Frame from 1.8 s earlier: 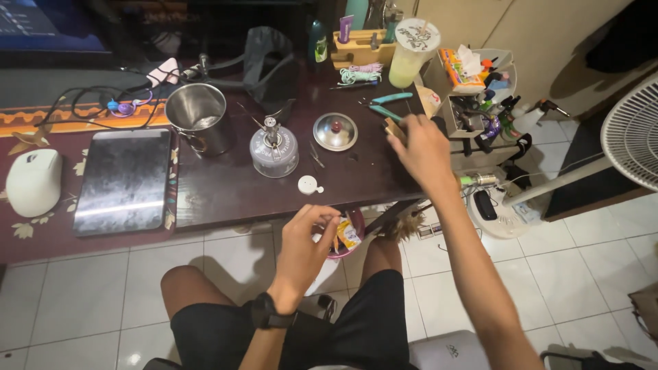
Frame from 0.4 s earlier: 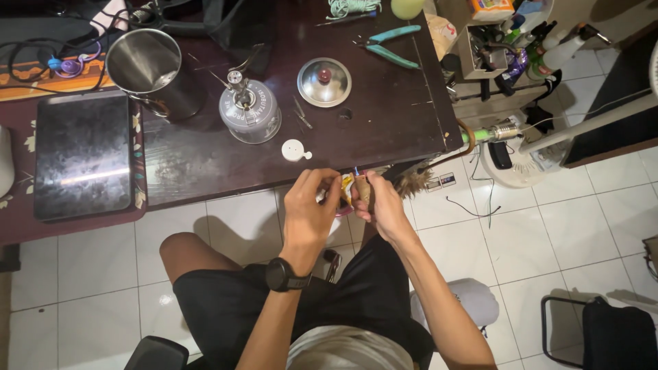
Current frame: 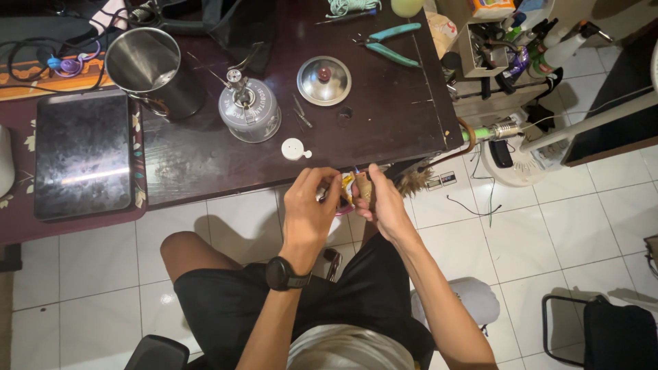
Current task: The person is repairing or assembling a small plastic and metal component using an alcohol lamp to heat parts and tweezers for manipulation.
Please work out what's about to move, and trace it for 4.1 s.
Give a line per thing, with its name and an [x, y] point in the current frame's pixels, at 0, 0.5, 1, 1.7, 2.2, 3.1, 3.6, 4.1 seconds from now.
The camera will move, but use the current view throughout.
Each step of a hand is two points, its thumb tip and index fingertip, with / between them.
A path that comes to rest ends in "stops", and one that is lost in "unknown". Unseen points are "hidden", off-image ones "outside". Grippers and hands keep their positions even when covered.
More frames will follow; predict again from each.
gold lighter: [364, 188] [381, 174] [357, 166] [358, 168] [357, 161] [357, 159] [373, 186] [409, 122]
left hand: [338, 179]/[335, 174] [338, 176]/[333, 174] [336, 175]/[331, 175] [335, 173]/[330, 178] [337, 174]/[330, 173] [334, 172]/[330, 176] [330, 191]/[333, 190] [300, 194]/[304, 196]
right hand: [376, 168]/[357, 193] [380, 178]/[385, 163] [359, 169]/[362, 153] [357, 170]/[361, 154] [356, 165]/[358, 150] [354, 166]/[359, 150] [348, 188]/[347, 185] [392, 120]/[407, 105]

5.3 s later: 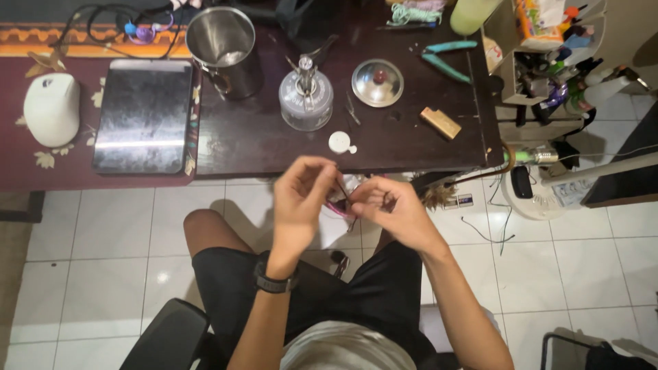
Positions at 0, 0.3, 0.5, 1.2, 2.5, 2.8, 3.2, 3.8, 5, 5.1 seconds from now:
small white plastic cap: [339, 142] [339, 142] [339, 142] [339, 139] [359, 172] [361, 173] [370, 180] [371, 183] [368, 201] [367, 204]
thin black cord: [343, 192] [308, 202] [327, 197] [400, 176] [372, 177] [373, 178] hidden hidden [380, 204] [393, 211]
left hand: [329, 168]/[332, 167] [189, 140]/[201, 148] [280, 172]/[283, 173] [346, 150]/[330, 126] [363, 183]/[353, 156] [367, 186]/[356, 158] [373, 197]/[365, 161] [374, 202]/[367, 166] [365, 208]/[365, 175] [365, 211]/[364, 178]
right hand: [356, 209]/[353, 200] [370, 234]/[365, 231] [355, 232]/[346, 201] [389, 178]/[389, 168] [378, 184]/[382, 175] [378, 184]/[381, 173] [381, 189]/[388, 183] [387, 194]/[388, 181] [386, 206]/[386, 197] [382, 212]/[383, 197]

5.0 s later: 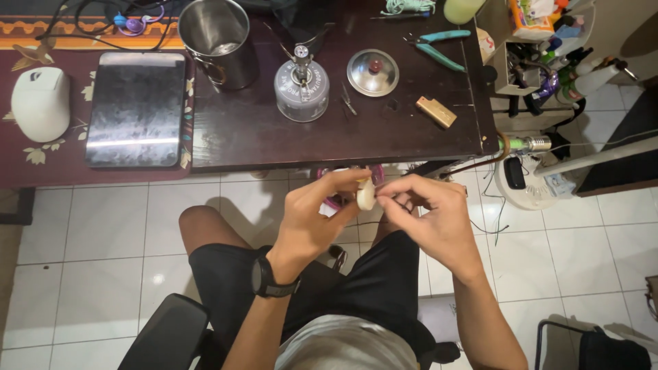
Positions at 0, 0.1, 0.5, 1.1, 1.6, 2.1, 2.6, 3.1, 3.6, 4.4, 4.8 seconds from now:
small white plastic cap: [366, 195] [366, 198] [366, 203] [363, 223] [366, 200] stops
thin black cord: [378, 197] [391, 204] [388, 215] [384, 232] [359, 206] [364, 203] [369, 200] [373, 198] [367, 196] [372, 197] [372, 198]
left hand: [363, 202]/[363, 168] [363, 205]/[362, 172] [362, 211]/[351, 191] [359, 229]/[332, 200] [351, 211]/[331, 195] [363, 212]/[356, 182] [365, 219]/[361, 186] [368, 212]/[363, 175] [367, 213]/[358, 181] stops
right hand: [384, 200]/[384, 191] [380, 205]/[381, 191] [362, 226]/[364, 185] [353, 249]/[365, 206] [378, 210]/[381, 190] [380, 212]/[370, 196] [376, 213]/[371, 198] [395, 198]/[401, 184] [375, 203]/[380, 191] stops

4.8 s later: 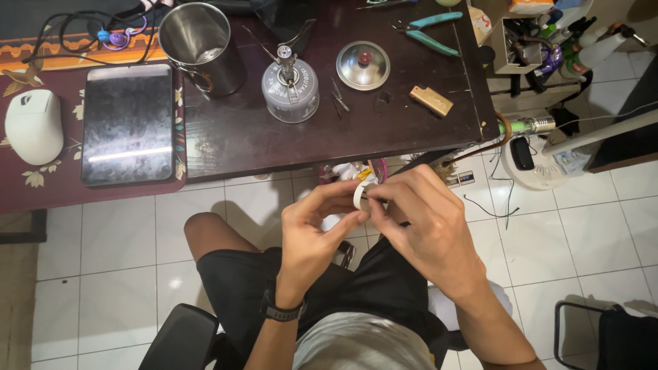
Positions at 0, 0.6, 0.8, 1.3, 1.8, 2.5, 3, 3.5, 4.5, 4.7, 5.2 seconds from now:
small white plastic cap: [362, 196] [364, 205] [365, 208] [362, 207] [381, 192] [383, 188] [385, 186] [391, 184] [390, 189] [388, 188] [396, 189]
left hand: [365, 214]/[358, 181] [354, 207]/[358, 192] [356, 204]/[359, 196] [345, 197]/[352, 196] [344, 193]/[341, 170] [355, 199]/[356, 193] [350, 203]/[342, 174] [335, 214]/[328, 188] [359, 213]/[355, 175] [356, 213]/[353, 177] [363, 213]/[354, 179]
right hand: [372, 203]/[375, 190] [371, 208]/[377, 197] [372, 213]/[378, 201] [362, 225]/[365, 189] [379, 210]/[381, 175] [385, 207]/[379, 172] [385, 202]/[396, 178] [390, 197]/[391, 176] [390, 202]/[390, 180] [389, 201]/[389, 179] [395, 204]/[395, 183]

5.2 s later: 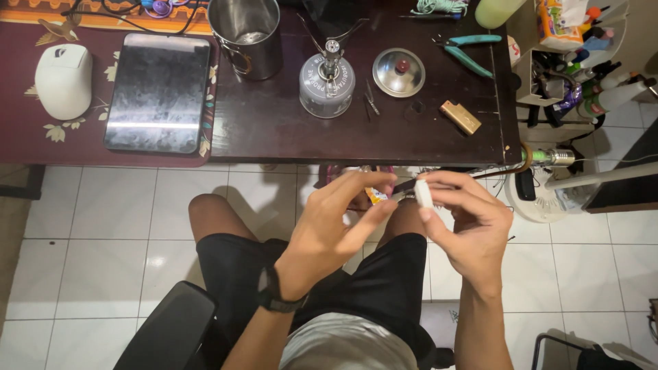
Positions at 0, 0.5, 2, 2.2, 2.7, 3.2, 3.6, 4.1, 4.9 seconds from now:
small white plastic cap: [424, 194] [411, 214] [391, 214] [388, 214] [388, 212] [382, 205] [377, 201] [385, 197] [380, 196]
thin black cord: [404, 192] hidden hidden hidden [367, 215] [356, 214] [352, 209] [365, 197] hidden
left hand: [395, 213]/[390, 179] [394, 210]/[388, 206] [380, 226]/[386, 199] [383, 232]/[386, 202] [391, 233]/[384, 198] [387, 227]/[379, 189] [382, 222]/[376, 188] [374, 207]/[376, 191] [363, 190]/[365, 190]
right hand: [421, 209]/[424, 189] [403, 229]/[408, 204] [391, 230]/[401, 213] [395, 232]/[399, 208] [389, 219]/[394, 207] [390, 211]/[385, 198] [388, 207]/[388, 194] [384, 199]/[380, 192] [389, 200]/[388, 195]

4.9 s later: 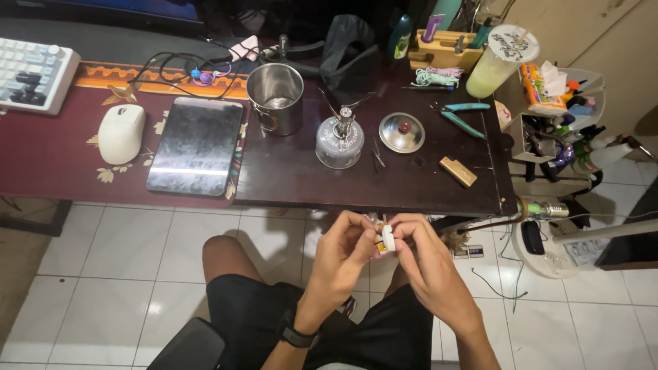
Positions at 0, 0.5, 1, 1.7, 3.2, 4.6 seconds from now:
small white plastic cap: [388, 238] [385, 233] [370, 219] [362, 202] [395, 198] [406, 178]
thin black cord: hidden hidden hidden [346, 209] [375, 205] [412, 189]
left hand: [373, 231]/[374, 232] [367, 224]/[364, 222] [354, 211]/[348, 208] [334, 226]/[331, 215] [364, 216]/[362, 202] [408, 189]/[398, 183]
right hand: [396, 242]/[395, 238] [387, 238]/[389, 230] [373, 226]/[371, 216] [368, 207]/[363, 198] [396, 212]/[395, 186] [416, 194]/[412, 192]

